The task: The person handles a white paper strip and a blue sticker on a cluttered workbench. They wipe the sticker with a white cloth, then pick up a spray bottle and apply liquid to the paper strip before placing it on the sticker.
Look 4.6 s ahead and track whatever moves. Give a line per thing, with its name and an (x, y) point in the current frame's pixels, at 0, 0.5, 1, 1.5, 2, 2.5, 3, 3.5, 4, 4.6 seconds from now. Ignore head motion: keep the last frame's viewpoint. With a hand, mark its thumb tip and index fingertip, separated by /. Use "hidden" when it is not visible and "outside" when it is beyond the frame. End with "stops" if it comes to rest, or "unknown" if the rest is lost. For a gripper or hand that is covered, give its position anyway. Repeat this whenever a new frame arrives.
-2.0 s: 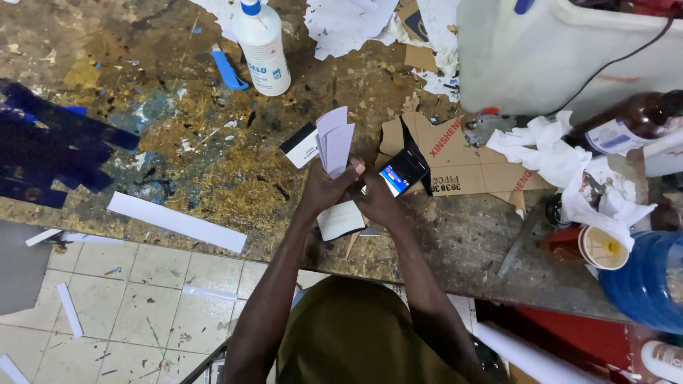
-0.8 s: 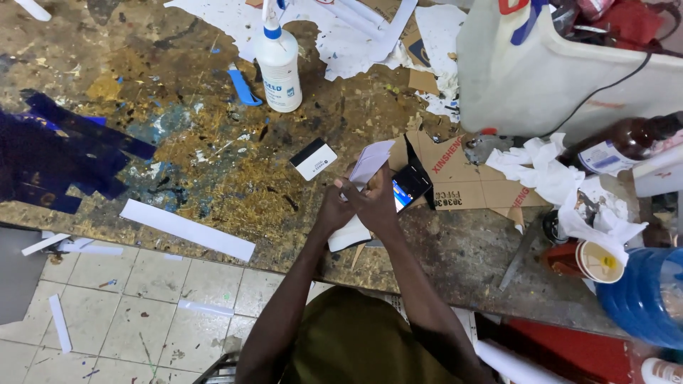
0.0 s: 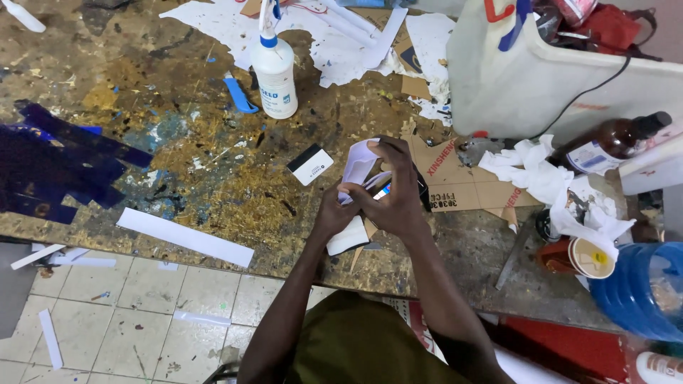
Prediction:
bunch of white paper strips: (359, 167) (365, 180) (379, 166) (375, 164) (350, 180) (345, 177) (297, 169) (333, 155) (339, 165) (344, 197)
pair of white paper strips: hidden hidden hidden hidden hidden hidden (424, 118) (437, 167) (440, 176) (440, 176)
left hand: (363, 196)/(359, 200) (369, 195)/(367, 191) (365, 200)/(366, 198) (341, 216)/(341, 225) (316, 217)/(312, 227) (319, 233)/(313, 249) (295, 217)/(299, 236) (332, 211)/(336, 229) (338, 221)/(343, 240) (317, 231)/(320, 241)
right hand: (343, 187)/(374, 143) (340, 196)/(394, 130) (339, 181)/(348, 173) (371, 155)/(352, 157) (396, 151)/(386, 151) (390, 127)/(384, 144) (513, 106)/(502, 119) (491, 205)/(481, 214) (454, 207)/(472, 198) (305, 215)/(311, 193)

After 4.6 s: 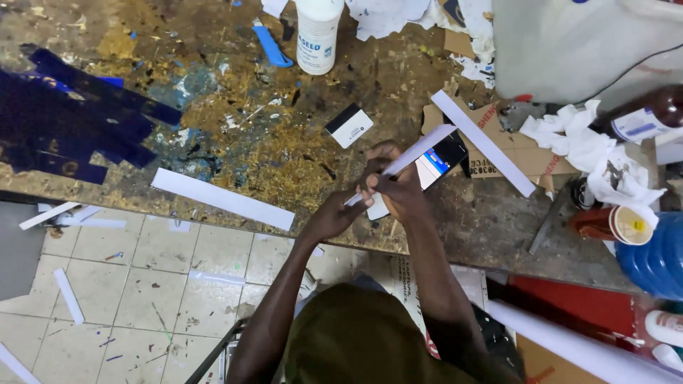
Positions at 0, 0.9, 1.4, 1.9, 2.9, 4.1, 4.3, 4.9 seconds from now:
bunch of white paper strips: (403, 162) (401, 140) (398, 140) (399, 137) (398, 109) (368, 97) (340, 103) (285, 136)
left hand: (374, 197)/(377, 206) (374, 167)/(381, 162) (374, 168)/(381, 152) (388, 166)/(394, 163) (392, 159)/(399, 169) (380, 154)/(391, 164) (374, 153)/(386, 162) (334, 167)/(349, 171)
right hand: (364, 180)/(366, 158) (370, 155)/(375, 140) (383, 148)/(383, 157) (379, 143)/(379, 158) (463, 168)/(457, 159) (467, 166)/(459, 164) (423, 179)/(414, 175) (374, 194)/(370, 189)

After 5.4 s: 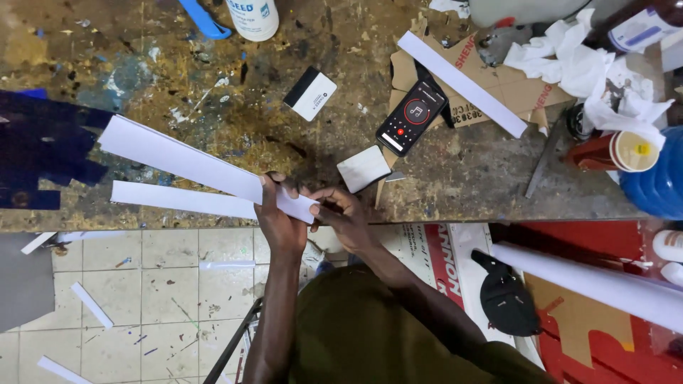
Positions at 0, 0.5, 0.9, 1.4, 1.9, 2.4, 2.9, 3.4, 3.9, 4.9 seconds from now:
bunch of white paper strips: (205, 169) (195, 199) (233, 214) (250, 110) (251, 120) (263, 103) (271, 77) (177, 68) (111, 129) (453, 111)
white paper strip: (184, 199) (184, 199) (184, 199) (195, 200) (219, 213) (235, 172) (256, 161) hidden hidden hidden
left hand: (259, 178)/(281, 179) (221, 195)/(244, 191) (175, 210)/(179, 202) (249, 219)/(224, 203) (199, 238)/(196, 233) (222, 184)/(211, 173) (206, 134)/(210, 120) (135, 108)/(147, 81) (171, 143)/(191, 136) (341, 150)/(355, 147)
right hand: (312, 208)/(311, 198) (294, 208)/(287, 200) (311, 195)/(304, 187) (333, 130)/(328, 122) (331, 138)/(326, 132) (338, 137)/(335, 130) (335, 129)/(333, 124) (243, 137)/(243, 131) (221, 168)/(221, 157) (434, 181)/(457, 168)

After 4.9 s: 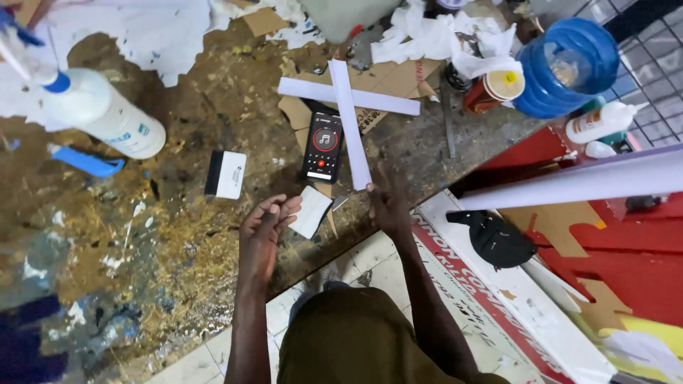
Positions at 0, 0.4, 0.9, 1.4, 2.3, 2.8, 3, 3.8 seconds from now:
crumpled white cloth: (482, 58) (482, 58) (418, 25) (363, 87) (212, 250) (141, 207) (173, 201) (106, 257)
left hand: (275, 208)/(287, 197) (384, 137)/(387, 131) (396, 33)/(400, 57) (372, 91)/(376, 104) (116, 341)/(129, 321) (93, 352)/(112, 342) (91, 347)/(96, 340) (81, 356)/(93, 341)
right hand: (370, 186)/(384, 164) (405, 130)/(413, 108) (433, 54)/(426, 46) (368, 125)/(390, 42) (203, 314)/(187, 285) (120, 269)/(115, 226) (162, 253)/(145, 218) (127, 272)/(86, 270)

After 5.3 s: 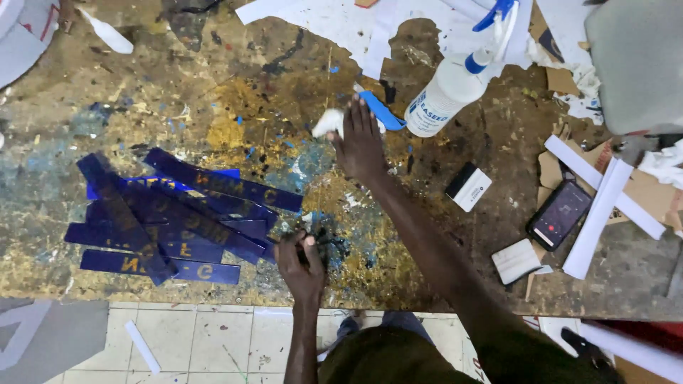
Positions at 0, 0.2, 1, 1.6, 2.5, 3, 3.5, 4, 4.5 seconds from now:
crumpled white cloth: (341, 123) (312, 85) (396, 137) (471, 156) (341, 166) (310, 230) (389, 177) (411, 239) (373, 305)
white card with black stripe: (467, 187) (467, 187) (467, 187) (505, 174) (513, 165) stops
left hand: (311, 237)/(306, 233) (317, 241)/(313, 233) (314, 234)/(310, 230) (304, 234)/(303, 233) (293, 271)/(299, 259) (274, 276)/(286, 260) (266, 279)/(287, 262) (289, 344)/(300, 322) (345, 322)/(352, 292)
right hand: (326, 133)/(345, 104) (283, 104)/(286, 76) (368, 162)/(385, 141) (446, 182)/(461, 166) (324, 206)/(332, 156) (304, 272)/(299, 240) (369, 200)/(367, 178) (420, 228)/(409, 217) (375, 352)/(359, 336)

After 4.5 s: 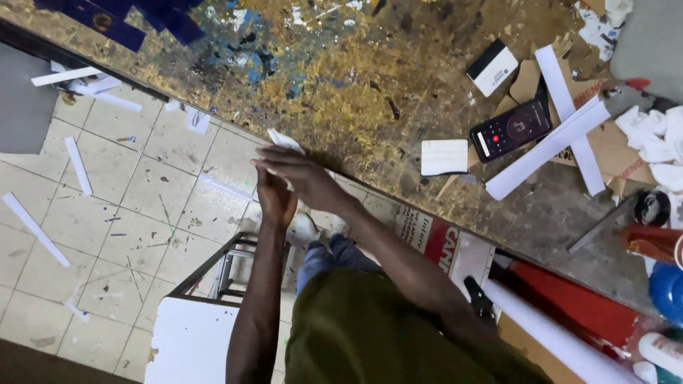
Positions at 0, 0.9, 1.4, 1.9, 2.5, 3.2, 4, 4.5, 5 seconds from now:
crumpled white cloth: (284, 144) (358, 136) (418, 66) (391, 168) (420, 81) (394, 60) outside (222, 55) (209, 83)
left hand: (253, 158)/(277, 145) (260, 188)/(270, 174) (277, 173)/(294, 162) (364, 196)/(354, 175) (300, 202)/(267, 185) (226, 146)/(221, 134) (167, 113)/(192, 118) (162, 123)/(195, 109) (181, 118)/(205, 110)
right hand: (269, 192)/(257, 165) (350, 158)/(335, 138) (401, 66)/(430, 41) (393, 181)/(388, 162) (420, 93)/(420, 67) (370, 75)/(389, 41) outside (209, 70)/(214, 40) (212, 108)/(194, 89)

